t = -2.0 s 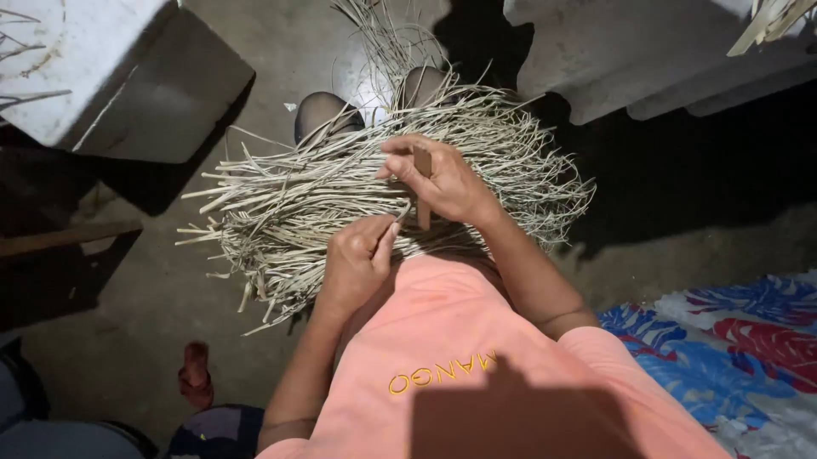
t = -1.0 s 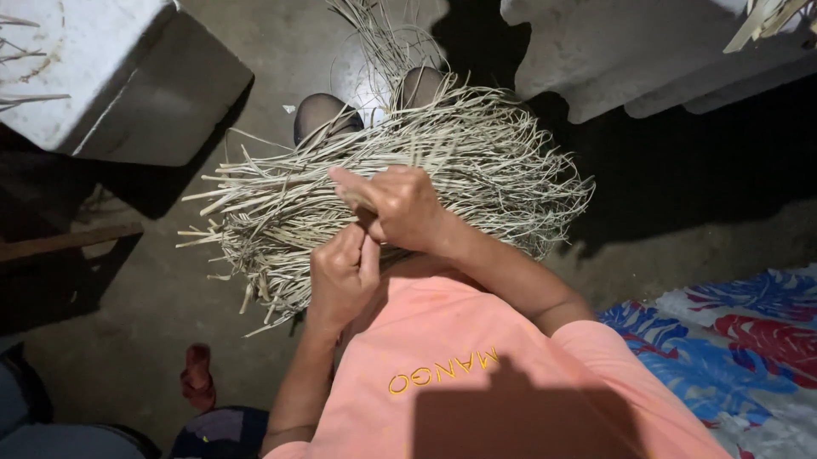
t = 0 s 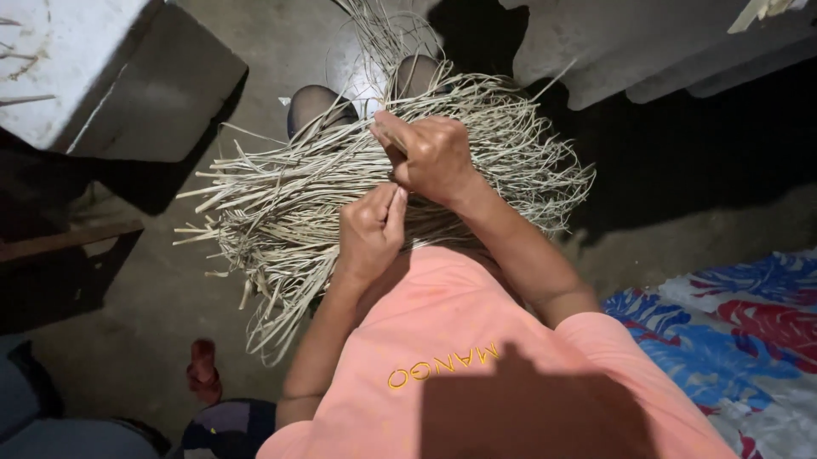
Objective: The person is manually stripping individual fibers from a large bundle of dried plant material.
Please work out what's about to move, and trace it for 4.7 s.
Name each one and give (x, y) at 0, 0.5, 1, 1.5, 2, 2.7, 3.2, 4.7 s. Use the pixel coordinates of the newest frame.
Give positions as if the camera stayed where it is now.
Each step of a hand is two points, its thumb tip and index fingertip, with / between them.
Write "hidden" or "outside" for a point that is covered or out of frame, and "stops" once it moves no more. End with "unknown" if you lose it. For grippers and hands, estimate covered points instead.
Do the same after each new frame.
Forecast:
flat wooden scraper stick: (403, 150) (467, 92) (489, 151) (444, 129) (498, 122) (516, 75) (402, 195) (458, 168)
small bunch of dried fiber strips: (397, 187) (427, 190) (382, 181) (408, 199) (397, 202) (428, 190) (390, 216) (347, 189)
left hand: (401, 195)/(398, 206) (407, 249)/(411, 244) (370, 207)/(383, 211) (396, 231)/(405, 236) (380, 236)/(384, 231) (381, 251)/(391, 257) (379, 221)/(389, 225) (333, 224)/(347, 225)
right hand: (382, 128)/(382, 113) (452, 56)/(456, 75) (497, 134)/(474, 140) (421, 108)/(415, 146) (497, 75)/(500, 65) (508, 27)/(503, 61) (373, 173)/(372, 174) (465, 163)/(413, 173)

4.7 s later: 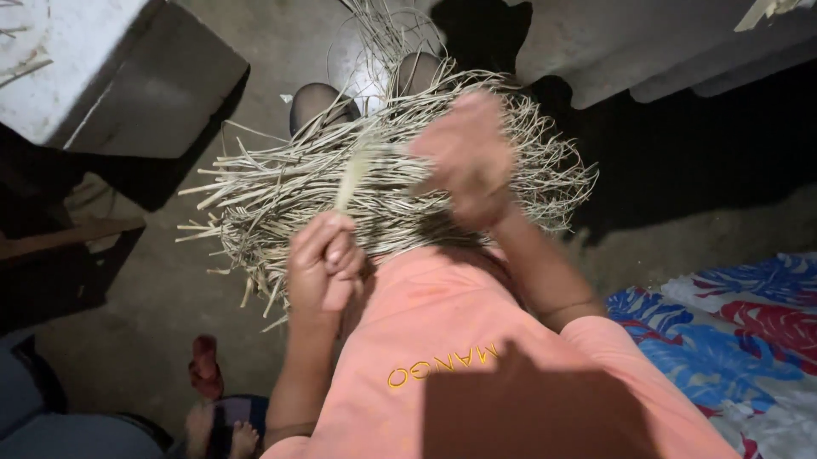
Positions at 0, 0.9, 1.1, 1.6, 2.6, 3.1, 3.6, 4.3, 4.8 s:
flat wooden scraper stick: (460, 168) (424, 203) (420, 187) (533, 99) (489, 162) (518, 149) (410, 190) (414, 190) (380, 208)
small bunch of dried fiber strips: (349, 189) (398, 223) (408, 218) (364, 224) (342, 212) (427, 186) (385, 181) (366, 186) (348, 191)
left hand: (334, 224)/(348, 225) (395, 232)/(399, 233) (405, 233)/(413, 240) (351, 248)/(362, 253) (340, 247)/(347, 243) (353, 247)/(362, 245) (352, 245)/(361, 243) (299, 279)/(308, 277) (305, 257)/(302, 257)
right hand: (466, 164)/(414, 173) (404, 199)/(401, 192) (393, 160)/(406, 168) (532, 56)/(517, 69) (471, 165)/(467, 158) (482, 124)/(470, 135) (373, 190)/(391, 209) (369, 165)/(382, 180) (365, 214)/(374, 229)

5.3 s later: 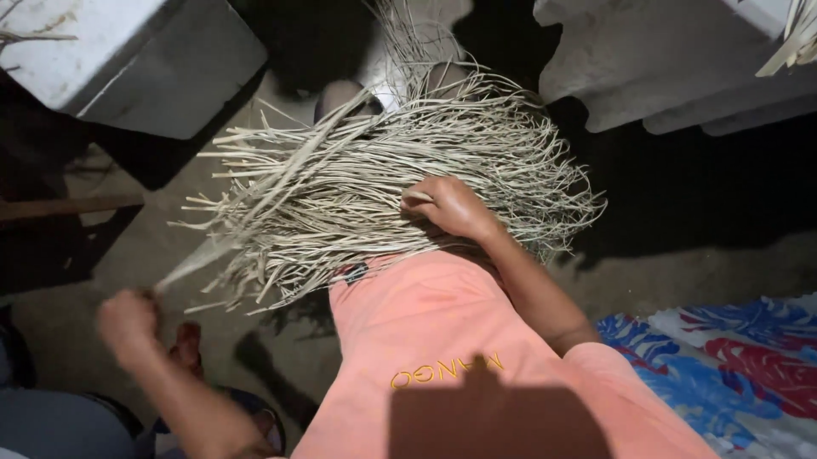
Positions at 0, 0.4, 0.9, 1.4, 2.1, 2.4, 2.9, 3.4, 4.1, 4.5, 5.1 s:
flat wooden scraper stick: (419, 198) (379, 213) (416, 180) (411, 198) (465, 112) (553, 67) (585, 44) (449, 172) (473, 157) (471, 157) (511, 103)
small bunch of dried fiber strips: (262, 204) (332, 220) (325, 220) (357, 189) (347, 148) (407, 127) (426, 114) (404, 148) (425, 123) (447, 128) (475, 141)
left hand: (157, 298)/(149, 297) (323, 232)/(326, 197) (236, 270)/(231, 261) (215, 357)/(206, 345) (266, 281)/(277, 277) (291, 205)/(314, 231) (314, 205)/(336, 212) (394, 177)/(404, 186) (414, 156)/(424, 171) (432, 169)/(439, 180) (454, 169)/(450, 194)
right hand: (415, 210)/(407, 203) (364, 225)/(350, 185) (427, 190)/(408, 176) (364, 210)/(356, 212) (462, 82)/(444, 77) (556, 76)/(536, 43) (578, 41)/(582, 7) (449, 139)/(415, 128) (485, 121)/(457, 104) (466, 141)/(427, 127) (492, 72)/(484, 115)

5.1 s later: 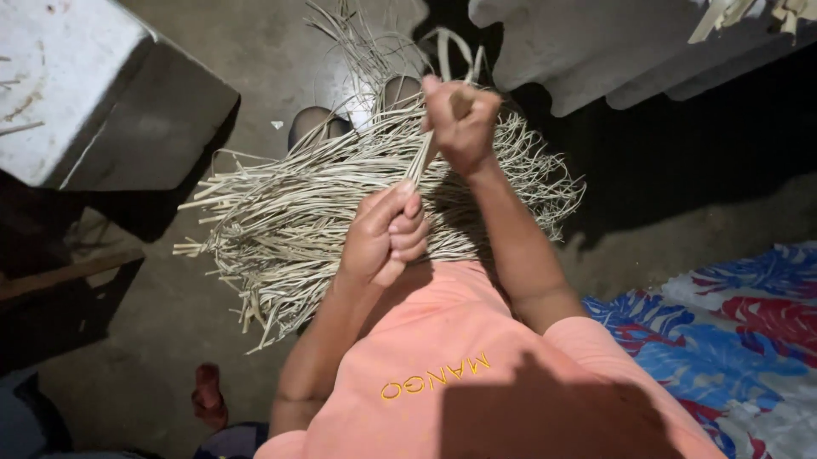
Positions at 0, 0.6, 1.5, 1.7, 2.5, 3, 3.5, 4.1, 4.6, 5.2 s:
flat wooden scraper stick: (453, 112) (507, 117) (437, 136) (437, 139) (418, 129) (390, 157) (415, 127) (399, 141) (393, 148) (458, 122)
small bunch of dried fiber strips: (423, 156) (434, 118) (398, 181) (385, 181) (384, 201) (360, 211) (380, 201) (380, 185) (372, 197) (355, 185)
left hand: (405, 187)/(404, 211) (148, 262)/(162, 273) (394, 190)/(386, 200) (403, 192)/(387, 168) (381, 226)/(374, 236) (379, 228)/(356, 201) (370, 231)/(367, 248) (390, 188)/(389, 197) (377, 210)/(362, 180) (294, 251)/(302, 244)
right hand: (428, 87)/(432, 128) (521, 56)/(509, 85) (407, 108)/(433, 135) (400, 108)/(431, 134) (389, 106)/(418, 138) (364, 140)/(393, 157) (386, 108)/(411, 131) (378, 122)/(407, 147) (371, 128)/(395, 152) (432, 64)/(449, 101)

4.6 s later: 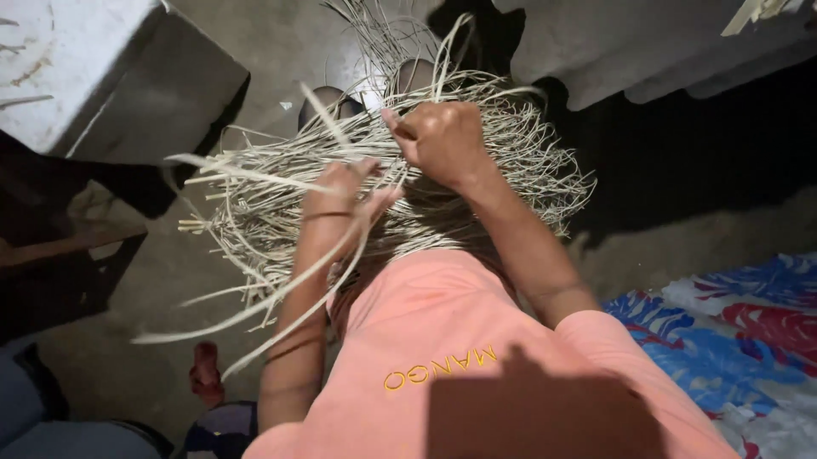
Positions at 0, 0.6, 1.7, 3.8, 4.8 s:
flat wooden scraper stick: (411, 135) (477, 111) (478, 76) hidden (442, 200)
small bunch of dried fiber strips: (387, 185) (370, 171) outside hidden hidden
left hand: (392, 198)/(377, 167) (306, 237)/(315, 229) outside (331, 162)/(331, 153) (180, 194)/(182, 171)
right hand: (390, 114)/(413, 140) (455, 49)/(469, 89) (443, 43)/(433, 48) outside (426, 204)/(419, 192)

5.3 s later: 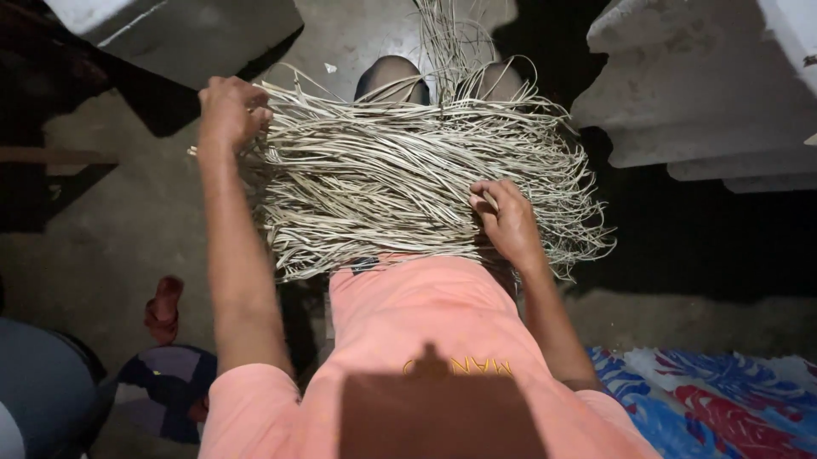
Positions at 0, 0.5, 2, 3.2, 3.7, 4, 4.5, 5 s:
flat wooden scraper stick: (489, 200) (502, 174) (493, 199) (534, 171) (520, 185) (545, 183) (533, 230) (488, 106)
small bunch of long dried fiber strips: hidden (301, 119) (196, 123) (549, 132) (277, 157) (317, 86) outside (475, 62)
left hand: (267, 117)/(264, 99) (232, 104)/(229, 95) (41, 137)/(62, 142) (540, 167)/(536, 170) (125, 145)/(98, 154) unknown
right hand: (476, 202)/(475, 190) (489, 162)/(479, 157) (484, 211)/(474, 208) (518, 173)/(514, 177) (507, 180)/(503, 172) (529, 173)/(533, 153) (546, 188)/(543, 173) (452, 106)/(453, 102)

